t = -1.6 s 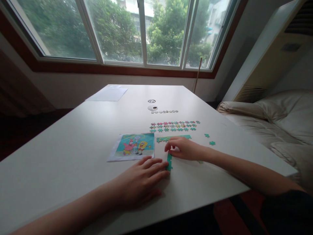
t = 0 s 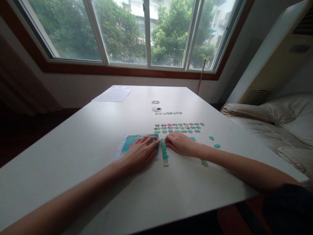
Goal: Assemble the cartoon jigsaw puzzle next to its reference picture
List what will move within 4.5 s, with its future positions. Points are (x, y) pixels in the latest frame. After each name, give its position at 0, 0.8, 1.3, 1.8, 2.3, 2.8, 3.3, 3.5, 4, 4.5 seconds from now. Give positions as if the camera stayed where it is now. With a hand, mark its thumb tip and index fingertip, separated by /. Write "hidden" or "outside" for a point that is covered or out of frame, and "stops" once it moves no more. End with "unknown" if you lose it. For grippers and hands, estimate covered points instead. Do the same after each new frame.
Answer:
short teal puzzle edge strip: (204, 163) (204, 163) (204, 163) (204, 163) (203, 158) (198, 160) stops
teal puzzle piece: (211, 138) (211, 138) (211, 138) (211, 138) (211, 138) (211, 138) (209, 140) (205, 141) (195, 148) (194, 151)
left hand: (156, 150)/(162, 142) (155, 151)/(164, 144) (157, 154)/(163, 147) (182, 176)/(185, 171) (203, 180)/(206, 173) (196, 182)/(202, 175) (197, 179)/(201, 167) stops
right hand: (166, 145)/(167, 145) (167, 144)/(165, 144) (181, 139)/(179, 139) (220, 149)/(217, 145) (220, 152)/(218, 147) (212, 141)/(211, 138) (210, 144)/(206, 141) (204, 144)/(200, 143) (194, 151)/(192, 148) (193, 153)/(191, 151)

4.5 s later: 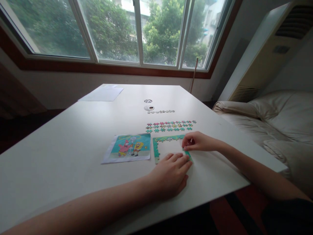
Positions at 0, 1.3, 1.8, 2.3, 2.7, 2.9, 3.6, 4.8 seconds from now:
short teal puzzle edge strip: (188, 157) (188, 158) (191, 158) (191, 158) (193, 158) (193, 157) (193, 153) (193, 152)
teal puzzle piece: (185, 149) (186, 151) (189, 152) (189, 152) (191, 152) (191, 152) (191, 147) (190, 147)
teal puzzle piece: hidden (202, 142) (188, 145) (188, 146) (189, 147) (189, 146) (189, 143) (188, 143)
left hand: (188, 177)/(193, 165) (187, 178)/(192, 168) (188, 181)/(194, 172) (189, 181)/(196, 171) (193, 182)/(198, 169) (195, 182)/(199, 167) (196, 175)/(197, 161) (153, 162)/(158, 151)
right hand: (184, 150)/(183, 149) (203, 144)/(203, 141) (190, 150)/(184, 145) (191, 149)/(189, 145) (191, 152)/(190, 147) (191, 151)/(191, 146) (190, 145)/(189, 141) (189, 141)/(185, 141)

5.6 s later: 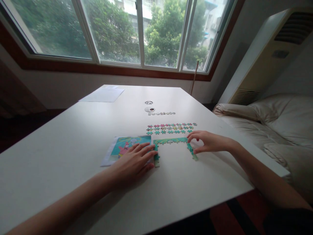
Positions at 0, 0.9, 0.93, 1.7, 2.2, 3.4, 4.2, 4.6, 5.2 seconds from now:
left hand: (152, 164)/(159, 155) (170, 181)/(177, 171) (172, 182)/(179, 172) (203, 181)/(201, 163) (205, 182)/(201, 164) (206, 185)/(204, 167) (206, 185)/(202, 168) (204, 187)/(201, 174) (204, 187)/(201, 174)
right hand: (194, 154)/(188, 145) (192, 145)/(190, 145) (192, 145)/(190, 145) (190, 147)/(189, 145) (191, 147)/(189, 145) (191, 148)/(189, 149) (195, 152)/(195, 149) (196, 157)/(195, 152) (196, 157)/(195, 152)

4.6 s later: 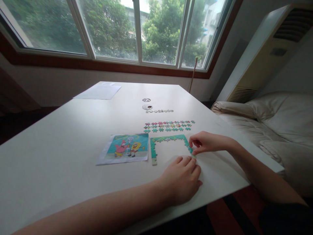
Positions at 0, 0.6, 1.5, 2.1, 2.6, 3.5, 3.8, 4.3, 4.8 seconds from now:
left hand: (202, 184)/(198, 172) (202, 184)/(199, 172) (201, 183)/(198, 172) (201, 184)/(198, 173) (157, 158)/(160, 146) (154, 163)/(154, 144) (154, 160)/(155, 143) (105, 146)/(110, 130) (104, 153)/(110, 134)
right hand: (194, 155)/(192, 150) (193, 155)/(193, 150) (192, 153)/(189, 147) (194, 153)/(190, 152) (194, 158)/(181, 136) stops

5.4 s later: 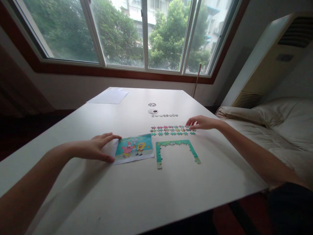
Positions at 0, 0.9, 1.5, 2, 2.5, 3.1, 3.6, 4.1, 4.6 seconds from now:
dark-patterned green puzzle piece: (177, 116) (176, 116) (168, 180) (166, 182) stops
light green puzzle piece: (153, 116) (153, 116) (153, 116) (153, 116) (153, 116) (153, 116) (149, 120) (170, 131) (176, 141)
left hand: (113, 158)/(119, 137) (113, 159)/(119, 137) (114, 160)/(119, 138) (114, 160)/(118, 137) (136, 129)/(137, 127) (155, 116)/(154, 114) (152, 119)/(152, 118) (171, 132)/(170, 131) (177, 142)/(175, 140)
right hand: (190, 129)/(187, 127) (176, 118)/(178, 116) (170, 186)/(170, 180) (169, 186)/(167, 179) (177, 126)/(177, 127) (186, 130)/(185, 131) (185, 132)/(184, 133) (180, 136)/(179, 138) (177, 144)/(178, 147)

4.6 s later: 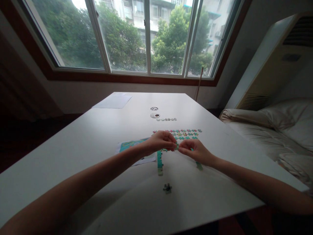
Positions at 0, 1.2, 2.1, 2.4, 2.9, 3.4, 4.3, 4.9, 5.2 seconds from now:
light green puzzle piece: (178, 146) (176, 186) stops
light green puzzle piece: (158, 119) (158, 119) hidden hidden (176, 136) (180, 146) (183, 185) stops
left hand: (178, 148)/(177, 145) (152, 124)/(151, 122) unknown
right hand: (179, 149)/(180, 152) (176, 197)/(175, 184) (181, 160)/(182, 161) (181, 158)/(182, 159) (181, 141)/(182, 142) (180, 147)/(182, 149) (189, 191)/(184, 181) (185, 192)/(183, 181) (183, 184)/(181, 175)

